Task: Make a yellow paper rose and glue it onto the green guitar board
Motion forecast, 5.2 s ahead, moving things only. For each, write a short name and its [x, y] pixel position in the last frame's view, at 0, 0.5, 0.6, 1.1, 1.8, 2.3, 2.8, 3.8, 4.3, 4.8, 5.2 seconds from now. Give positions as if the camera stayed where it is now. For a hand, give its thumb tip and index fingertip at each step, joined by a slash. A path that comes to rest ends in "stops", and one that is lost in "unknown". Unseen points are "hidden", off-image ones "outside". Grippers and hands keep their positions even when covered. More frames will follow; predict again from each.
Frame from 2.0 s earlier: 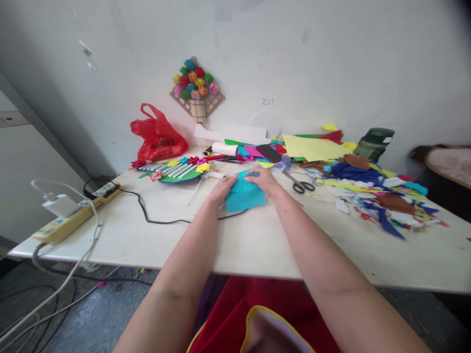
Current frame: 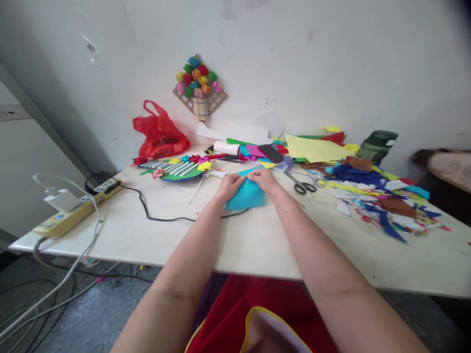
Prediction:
left hand: [246, 177]/[241, 185] [237, 172]/[235, 180] [234, 171]/[233, 179] [235, 172]/[232, 180] [235, 172]/[230, 181] [237, 173]/[231, 181] [236, 172]/[231, 180] [240, 173]/[241, 183] [241, 185]/[242, 174] [239, 182]/[240, 178] [237, 183]/[241, 179]
right hand: [246, 176]/[249, 179] [248, 170]/[253, 177] [247, 173]/[257, 178] [247, 174]/[261, 177] [245, 177]/[259, 179] [245, 177]/[259, 179] [247, 176]/[260, 179] [246, 179]/[242, 176] [251, 176]/[250, 174] stops

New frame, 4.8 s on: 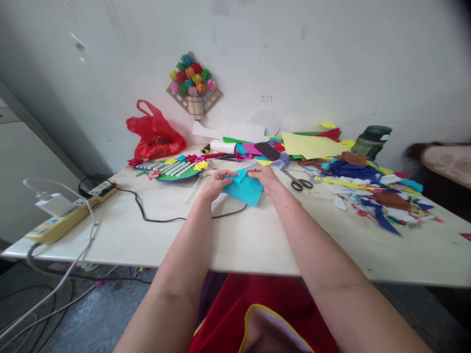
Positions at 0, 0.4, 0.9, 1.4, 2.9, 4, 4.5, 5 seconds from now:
left hand: [235, 181]/[237, 176] [234, 182]/[238, 178] [233, 179]/[238, 179] [240, 182]/[239, 174] [240, 183]/[237, 185] [239, 175]/[233, 182] [233, 170]/[228, 176] [232, 172]/[225, 180]

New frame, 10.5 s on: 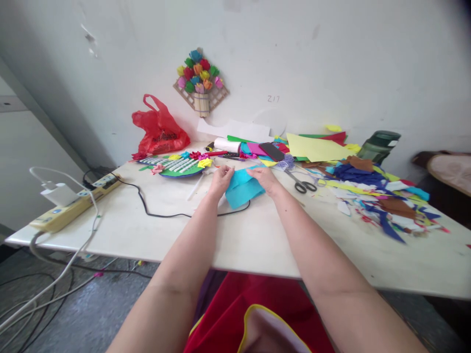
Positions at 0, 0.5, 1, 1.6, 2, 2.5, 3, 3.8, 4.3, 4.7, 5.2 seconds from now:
blue paper sheet: [244, 187] [244, 188] [245, 190] [244, 187] [240, 180] [241, 176] [242, 175] [248, 174] [245, 179] [244, 180] [242, 182]
left hand: [236, 168]/[231, 174] [243, 174]/[237, 178] [245, 176]/[239, 180] [239, 172]/[234, 176] [230, 164]/[226, 171] stops
right hand: [246, 170]/[255, 177] [245, 173]/[253, 179] [244, 177]/[250, 182] [249, 173]/[255, 177] [253, 160]/[250, 169] [238, 170]/[241, 170] [236, 172]/[239, 171] [242, 173]/[246, 170] [238, 182]/[244, 173] [238, 179]/[241, 176] [242, 173]/[241, 175]

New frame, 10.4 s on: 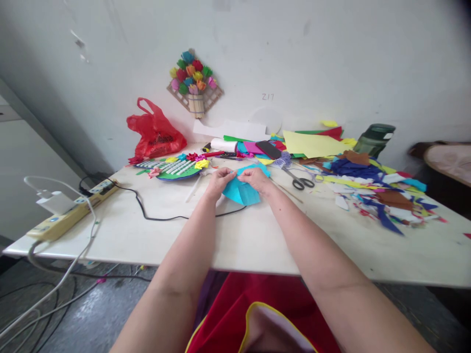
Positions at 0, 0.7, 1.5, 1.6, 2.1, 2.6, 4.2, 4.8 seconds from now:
blue paper sheet: [242, 187] [242, 184] [242, 185] [242, 185] [242, 184] [242, 187] [234, 172] [236, 178]
left hand: [238, 173]/[233, 177] [236, 171]/[230, 176] [238, 171]/[232, 179] [237, 170]/[231, 178] [235, 169]/[230, 178] [240, 170]/[232, 179] [218, 161]/[218, 171] [232, 172]/[228, 177]

